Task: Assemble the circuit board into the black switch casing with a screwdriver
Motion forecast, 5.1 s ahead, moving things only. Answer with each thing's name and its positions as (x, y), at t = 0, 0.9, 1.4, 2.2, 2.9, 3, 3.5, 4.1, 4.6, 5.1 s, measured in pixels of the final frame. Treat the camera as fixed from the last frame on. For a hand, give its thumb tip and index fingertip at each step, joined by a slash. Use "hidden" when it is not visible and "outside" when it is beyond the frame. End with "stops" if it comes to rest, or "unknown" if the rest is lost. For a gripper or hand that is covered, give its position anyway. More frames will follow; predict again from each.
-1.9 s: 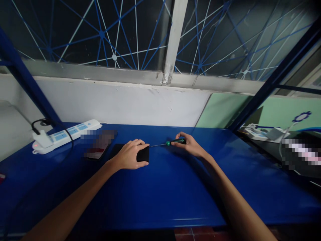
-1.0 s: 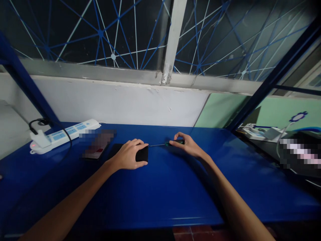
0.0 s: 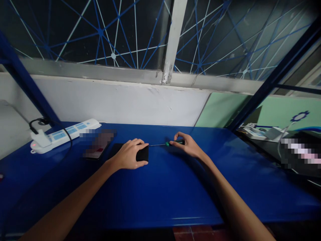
green and black screwdriver: (169, 144) (169, 145) (169, 143) (185, 136) (182, 138) (182, 138) (173, 141) stops
left hand: (148, 162)/(150, 145) (148, 162)/(150, 145) (148, 162)/(150, 145) (151, 165)/(152, 147) (151, 163)/(153, 146) (151, 158)/(152, 146) (153, 155)/(153, 150) (152, 153)/(152, 154) stops
right hand: (170, 142)/(174, 142) (172, 137)/(180, 146) (171, 138)/(178, 145) (189, 130)/(191, 134) (187, 131)/(189, 135) (185, 130)/(188, 135) (176, 133)/(180, 138) stops

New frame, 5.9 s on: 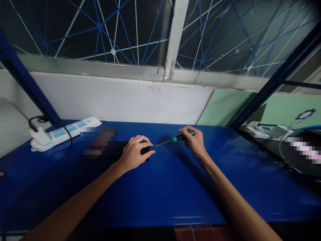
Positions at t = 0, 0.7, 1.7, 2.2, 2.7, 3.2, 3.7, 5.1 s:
black switch casing: (130, 151) (131, 151) (135, 145) (135, 145) (131, 148) stops
green and black screwdriver: (176, 139) (174, 141) (176, 138) (175, 138) (171, 141) (169, 144) stops
left hand: (155, 151)/(155, 147) (153, 149)/(154, 152) (151, 153)/(152, 136) (152, 151)/(151, 136) (151, 154)/(150, 139) (149, 154)/(149, 140) stops
right hand: (179, 129)/(184, 134) (177, 130)/(181, 136) (181, 128)/(185, 134) (181, 128)/(184, 134) (174, 132)/(179, 139) (172, 141)/(176, 142) (172, 143)/(176, 145) (171, 144)/(175, 143)

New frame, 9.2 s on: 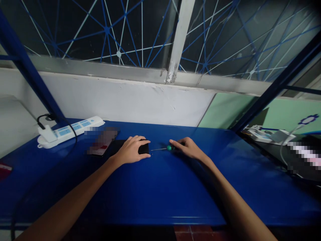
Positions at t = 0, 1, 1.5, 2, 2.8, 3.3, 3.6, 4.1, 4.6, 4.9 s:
green and black screwdriver: (171, 147) (174, 146) (173, 147) (174, 146) (174, 145) (174, 144) stops
left hand: (150, 155)/(151, 142) (150, 155)/(153, 152) (151, 156)/(154, 155) (153, 154)/(155, 154) (153, 150)/(155, 152) (152, 150)/(155, 153) (152, 150)/(154, 153) (152, 149)/(153, 152) (153, 151)/(155, 148) (141, 154)/(148, 143)
right hand: (171, 142)/(180, 151) (174, 141)/(181, 147) (173, 142)/(179, 148) (175, 141)/(181, 148) (174, 139)/(182, 147) (174, 139)/(181, 147) (174, 139)/(181, 146) (174, 139)/(180, 146) (175, 138)/(181, 146) (176, 137)/(183, 145)

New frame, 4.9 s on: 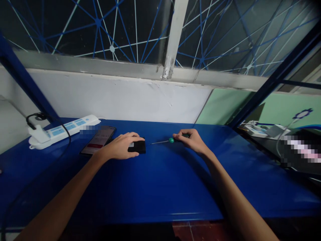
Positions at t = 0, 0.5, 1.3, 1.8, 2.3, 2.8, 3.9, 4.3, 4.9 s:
black switch casing: (127, 147) (130, 145) (139, 151) (138, 144) (136, 142) (135, 142) stops
left hand: (138, 152)/(145, 141) (137, 139)/(137, 130) (129, 153)/(151, 148) (135, 150)/(144, 137) (146, 152)/(142, 133) (147, 150)/(142, 132) (145, 147)/(140, 132) stops

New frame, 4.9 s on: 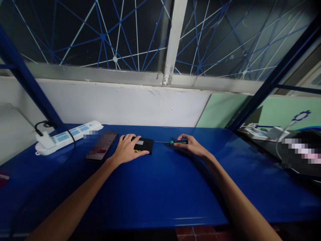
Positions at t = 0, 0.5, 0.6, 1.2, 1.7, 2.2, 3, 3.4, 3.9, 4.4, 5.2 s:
right hand: (174, 143)/(179, 142) (174, 143)/(178, 142) (174, 141)/(181, 143) (174, 141)/(179, 142) (174, 143)/(179, 143) (174, 143)/(178, 142) (175, 138)/(183, 147) (174, 140)/(181, 144) (174, 141)/(180, 141) (174, 140)/(179, 139) (175, 137)/(180, 146)

